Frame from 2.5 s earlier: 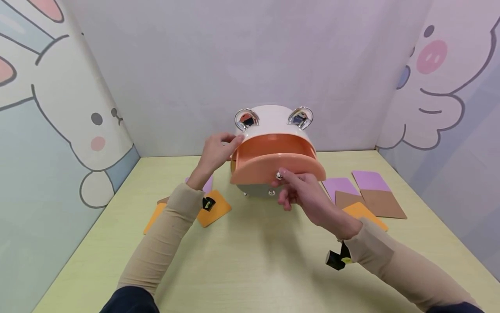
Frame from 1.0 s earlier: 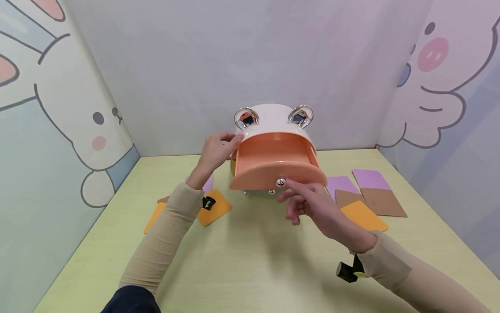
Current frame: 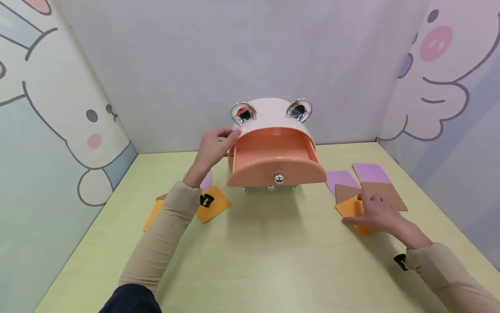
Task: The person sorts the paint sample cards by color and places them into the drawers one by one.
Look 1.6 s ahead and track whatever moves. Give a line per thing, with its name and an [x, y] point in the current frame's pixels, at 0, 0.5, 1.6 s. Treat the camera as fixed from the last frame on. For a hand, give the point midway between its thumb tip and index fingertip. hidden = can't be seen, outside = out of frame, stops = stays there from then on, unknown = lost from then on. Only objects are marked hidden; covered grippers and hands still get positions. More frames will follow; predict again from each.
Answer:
orange sample card: [357, 215] [357, 214] [354, 189]
right hand: [355, 213] [357, 211] [355, 188]

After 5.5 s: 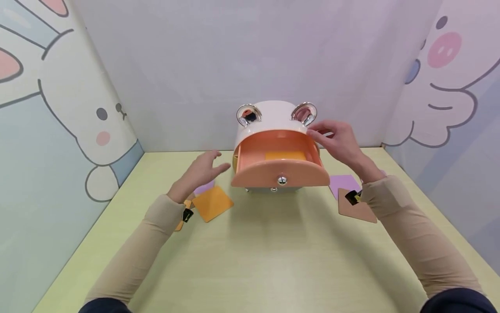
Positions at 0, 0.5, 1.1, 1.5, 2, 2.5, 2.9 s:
orange sample card: [212, 203] [212, 203] [215, 203] [215, 201] [212, 182] [212, 158] [219, 146]
left hand: [224, 160] [212, 205] [214, 209] [214, 206] [210, 181] [209, 160] [218, 149]

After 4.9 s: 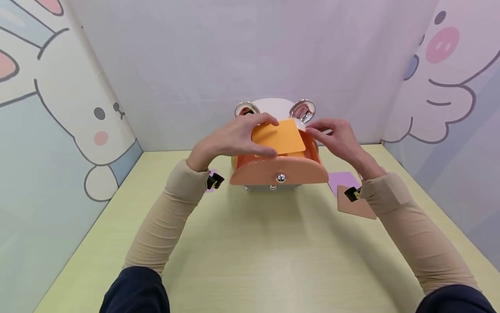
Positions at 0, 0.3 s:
orange sample card: [279, 138] [270, 153]

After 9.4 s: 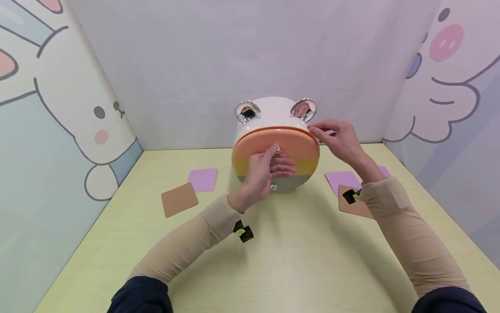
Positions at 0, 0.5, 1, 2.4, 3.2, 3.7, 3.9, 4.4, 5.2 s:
yellow drawer: [273, 165] [273, 165] [275, 164] [279, 175] [281, 182] [280, 185] [282, 189] stops
left hand: [284, 150] [282, 150] [283, 173] [288, 191] [290, 203] [288, 210] [291, 217] [293, 225] [200, 178]

